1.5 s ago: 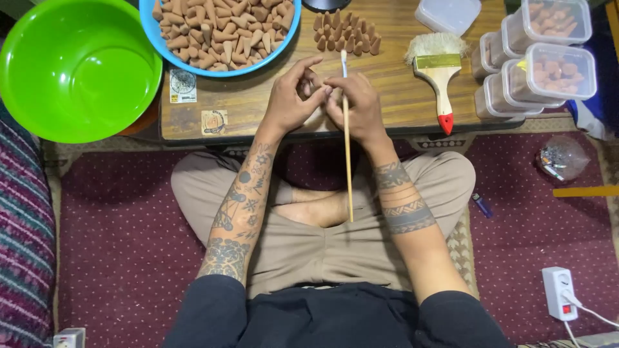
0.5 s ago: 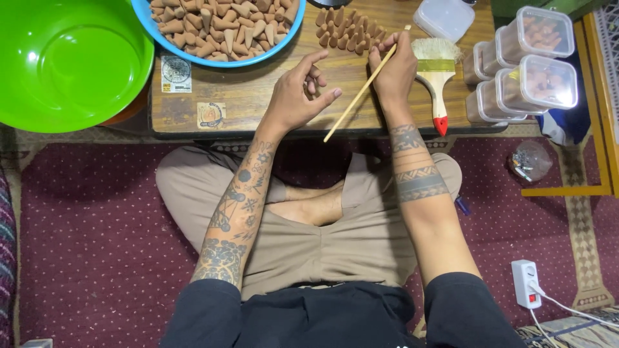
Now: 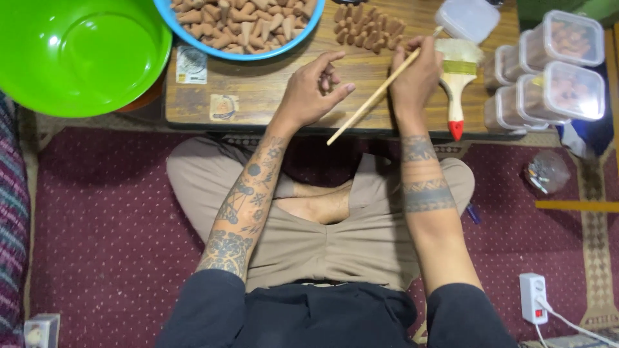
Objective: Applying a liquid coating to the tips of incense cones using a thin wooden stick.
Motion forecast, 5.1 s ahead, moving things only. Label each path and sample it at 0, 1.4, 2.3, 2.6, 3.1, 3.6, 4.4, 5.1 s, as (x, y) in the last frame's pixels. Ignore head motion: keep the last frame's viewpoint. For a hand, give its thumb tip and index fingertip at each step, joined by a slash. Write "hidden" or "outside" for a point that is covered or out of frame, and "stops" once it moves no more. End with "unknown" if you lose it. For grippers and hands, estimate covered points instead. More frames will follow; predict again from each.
thin long-handled wooden paintbrush: (385, 86) hidden (418, 164) (420, 154) (389, 147) (425, 115) (433, 87) (439, 102)
brown incense cone: hidden hidden (369, 96) (365, 95) (359, 93) (338, 51) (347, 72) (349, 73)
left hand: (351, 85)/(344, 54) (217, 44)/(211, 35) (375, 103)/(379, 68) (369, 103)/(387, 90) (356, 88)/(356, 80) (347, 71)/(339, 40) (349, 89)/(353, 57) (352, 90)/(355, 59)

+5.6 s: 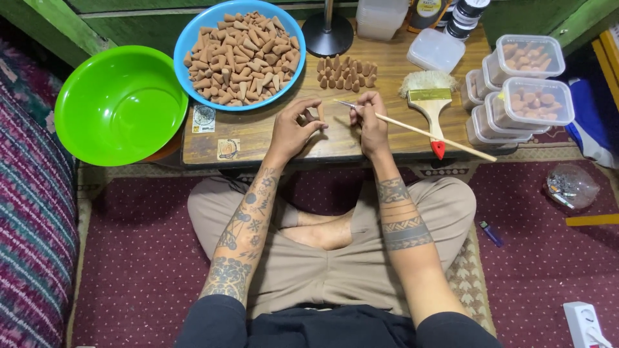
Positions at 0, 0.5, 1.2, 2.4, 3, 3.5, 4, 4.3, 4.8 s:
thin long-handled wooden paintbrush: (415, 130) (400, 122) (401, 119) (403, 120) (405, 118) (406, 117) (410, 123) (410, 113) (411, 111)
right hand: (357, 107)/(356, 99) (352, 110)/(345, 103) (355, 109)/(344, 104) (355, 110)/(346, 106) (358, 108)/(348, 104) stops

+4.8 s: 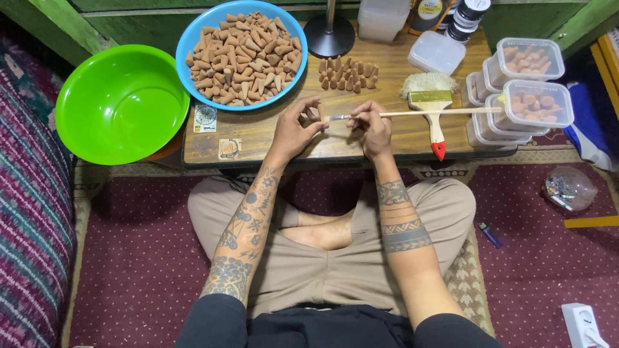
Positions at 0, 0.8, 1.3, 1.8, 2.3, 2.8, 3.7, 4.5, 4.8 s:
left hand: (328, 127)/(321, 99) (330, 127)/(324, 104) (328, 128)/(323, 103) (327, 128)/(323, 103) (330, 128)/(325, 104) (330, 128)/(325, 105) (330, 129)/(325, 105) (325, 125)/(319, 103) (322, 116)/(309, 96)

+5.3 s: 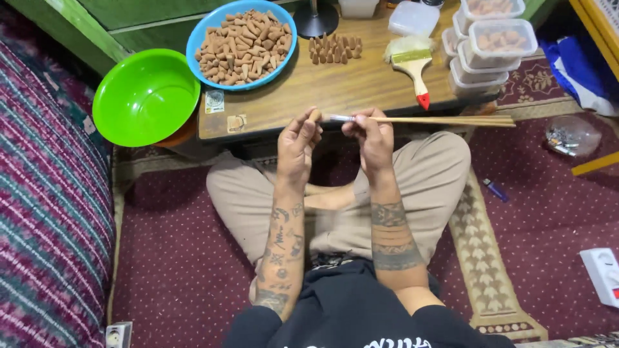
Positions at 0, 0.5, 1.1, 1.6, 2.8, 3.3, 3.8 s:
thin long-handled wooden paintbrush: (418, 120) (432, 124) (413, 127) (396, 129) (410, 123) (411, 120) (421, 122)
brown incense cone: (315, 116) (327, 128) (321, 130) (311, 126) (325, 127) stops
left hand: (311, 120)/(312, 108) (323, 129)/(326, 119) (315, 133)/(319, 123) (312, 129)/(310, 118) (329, 133)/(322, 118) stops
right hand: (362, 116)/(356, 115) (370, 117)/(363, 122) (353, 126)/(352, 125) (340, 125)/(342, 123) (348, 128)/(346, 125) (352, 127)/(350, 123) (355, 125)/(352, 121)

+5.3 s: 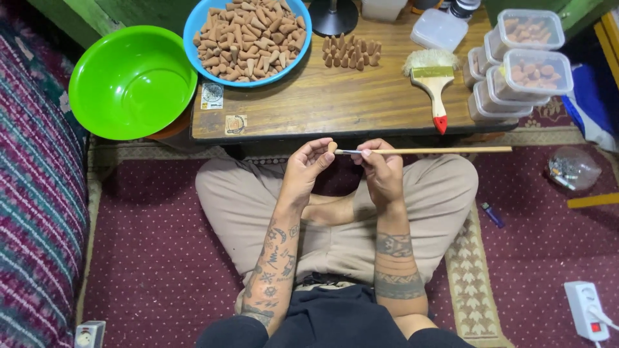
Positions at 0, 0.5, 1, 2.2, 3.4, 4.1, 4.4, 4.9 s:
thin long-handled wooden paintbrush: (423, 151) (440, 166) (475, 175) (461, 172) (428, 156) (446, 162) stops
brown incense cone: (332, 147) (340, 150) (365, 149) (358, 147) (336, 150) stops
left hand: (334, 154)/(328, 136) (345, 157)/(338, 138) (370, 157)/(364, 140) (364, 153)/(359, 137) (341, 154)/(337, 140) stops
right hand: (360, 150)/(358, 146) (368, 151)/(366, 145) (394, 152)/(392, 148) (387, 152)/(385, 148) (366, 150)/(365, 147) stops

